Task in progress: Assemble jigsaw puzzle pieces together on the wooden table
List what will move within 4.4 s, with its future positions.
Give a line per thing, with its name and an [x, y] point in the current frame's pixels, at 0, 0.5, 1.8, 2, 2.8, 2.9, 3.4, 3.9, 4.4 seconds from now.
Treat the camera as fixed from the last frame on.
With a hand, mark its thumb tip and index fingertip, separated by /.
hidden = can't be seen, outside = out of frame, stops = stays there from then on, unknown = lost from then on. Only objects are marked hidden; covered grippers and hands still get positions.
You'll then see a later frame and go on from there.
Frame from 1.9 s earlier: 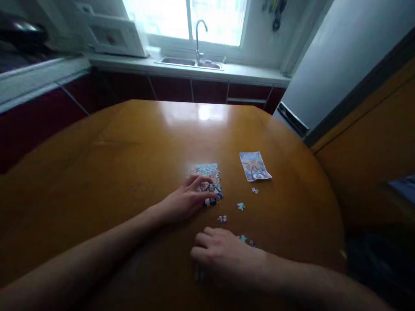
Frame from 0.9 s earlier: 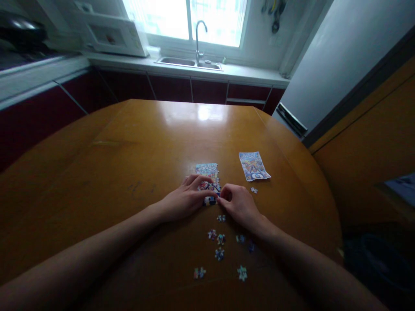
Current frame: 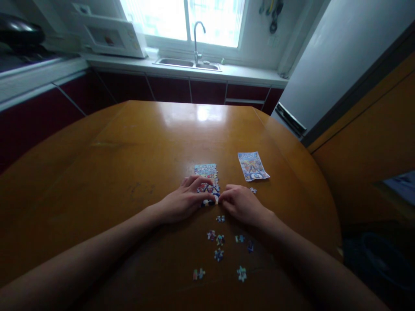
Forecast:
light blue puzzle piece: [239, 206] [239, 206] [239, 206] [237, 205] [224, 167] [219, 164] stops
left hand: [204, 200]/[215, 201] [206, 203]/[217, 201] [203, 196]/[214, 190] [203, 196]/[214, 190] [204, 191]/[213, 182] [205, 192]/[213, 183] stops
right hand: [224, 202]/[217, 206] [226, 197]/[220, 202] [248, 200]/[244, 202] [244, 207]/[241, 208] [225, 166]/[225, 166] [220, 163]/[220, 163] [218, 165]/[218, 164] [218, 167]/[218, 165] [221, 164]/[221, 165]

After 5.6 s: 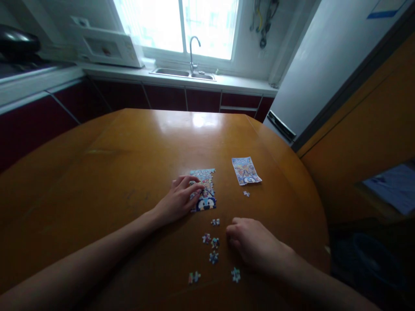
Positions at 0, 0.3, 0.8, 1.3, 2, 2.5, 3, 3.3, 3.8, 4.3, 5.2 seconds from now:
teal and cream puzzle piece: [230, 239] [230, 198] [215, 170] [214, 175] [214, 175] [214, 174] [214, 174] [214, 174] [214, 174] hidden hidden
pale green puzzle piece: [236, 275] [236, 275] [236, 275] [236, 275] [236, 275] [236, 275] [236, 275] [236, 275] [234, 279] [216, 174] [213, 176]
right hand: [236, 239]/[232, 245] [232, 199]/[229, 202] [213, 165]/[213, 165] [214, 173]/[213, 173] [217, 174]/[213, 175] [218, 172]/[213, 173] [225, 170]/[218, 172] [248, 240]/[239, 246] [244, 283]/[238, 286] [218, 173]/[217, 173] [217, 174]/[217, 173]

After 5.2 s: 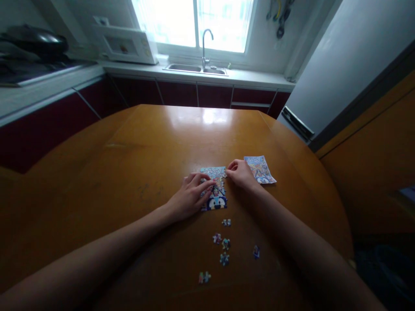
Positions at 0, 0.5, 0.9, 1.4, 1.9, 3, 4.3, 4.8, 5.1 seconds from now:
pale multicolored puzzle piece: [226, 222] [226, 222] [226, 222] [226, 222] [226, 222] [226, 222] [228, 186] [225, 178] [225, 178]
right hand: [229, 172]/[228, 171] [236, 169]/[235, 168] [237, 169]/[236, 167] [249, 160]/[249, 159] [242, 162]/[239, 159] [265, 257]/[254, 255] [230, 187]/[227, 188] [227, 177]/[224, 176] [227, 177]/[227, 175]

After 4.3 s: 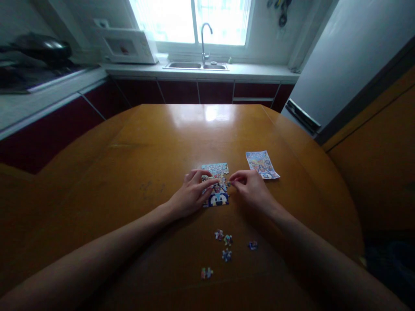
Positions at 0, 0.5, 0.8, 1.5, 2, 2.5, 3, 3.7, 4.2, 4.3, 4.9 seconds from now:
pale multicolored puzzle piece: [229, 182] [226, 174] [226, 174] [226, 175] [227, 175] [227, 175] hidden hidden hidden hidden hidden
blue patterned puzzle piece: [227, 255] [227, 255] [227, 255] [227, 255] [227, 255] [224, 255] [228, 208] [234, 199] [238, 185] [236, 180] [227, 177]
right hand: [231, 183]/[228, 184] [228, 173]/[225, 173] [229, 173]/[228, 171] [232, 172]/[227, 176] [233, 221]/[227, 226] [226, 255]/[225, 258] [229, 211]/[228, 209] [234, 198]/[235, 195] [236, 184]/[235, 178] [234, 179]/[235, 175] [227, 175]/[227, 177]

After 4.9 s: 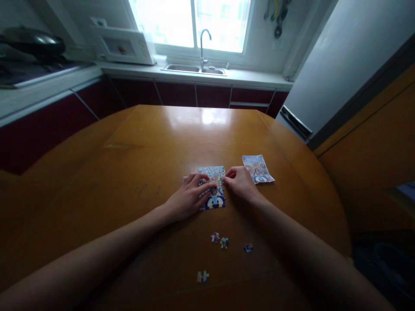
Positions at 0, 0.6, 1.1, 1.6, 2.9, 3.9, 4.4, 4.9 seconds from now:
pink puzzle piece: [215, 238] [215, 238] [215, 238] [215, 238] [218, 221] [236, 219] stops
pale lilac puzzle piece: [258, 193] [258, 193] [258, 193] [258, 193] [258, 193] [258, 193] [258, 192] [243, 186]
right hand: [224, 178]/[224, 180] [230, 170]/[229, 175] [230, 182]/[223, 184] [242, 178]/[235, 181] [222, 222]/[218, 221] [267, 186]/[266, 186] [261, 195]/[260, 195] [248, 188]/[245, 189]

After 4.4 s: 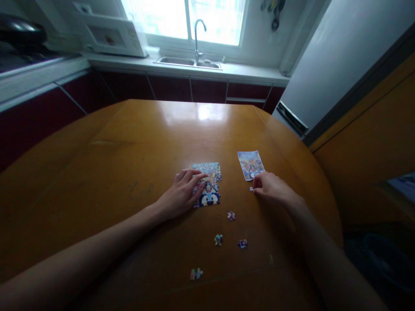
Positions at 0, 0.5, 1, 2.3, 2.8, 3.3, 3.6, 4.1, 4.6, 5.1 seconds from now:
pale lilac puzzle piece: [252, 188] [237, 183] [220, 180] [222, 190] stops
orange and green puzzle piece: [196, 274] [196, 274] [196, 274] [196, 274] [196, 274] [196, 274] [196, 274] [196, 274] [196, 274] [216, 217]
left hand: [203, 187]/[209, 176] [203, 189]/[212, 182] stops
right hand: [256, 191]/[255, 191] [243, 184]/[240, 185] [225, 179]/[220, 179] [227, 188]/[223, 188] [223, 189]/[219, 189] [224, 188]/[220, 189] [224, 188]/[220, 189] [225, 188]/[221, 188] [223, 193]/[218, 196] [193, 278]/[197, 276]

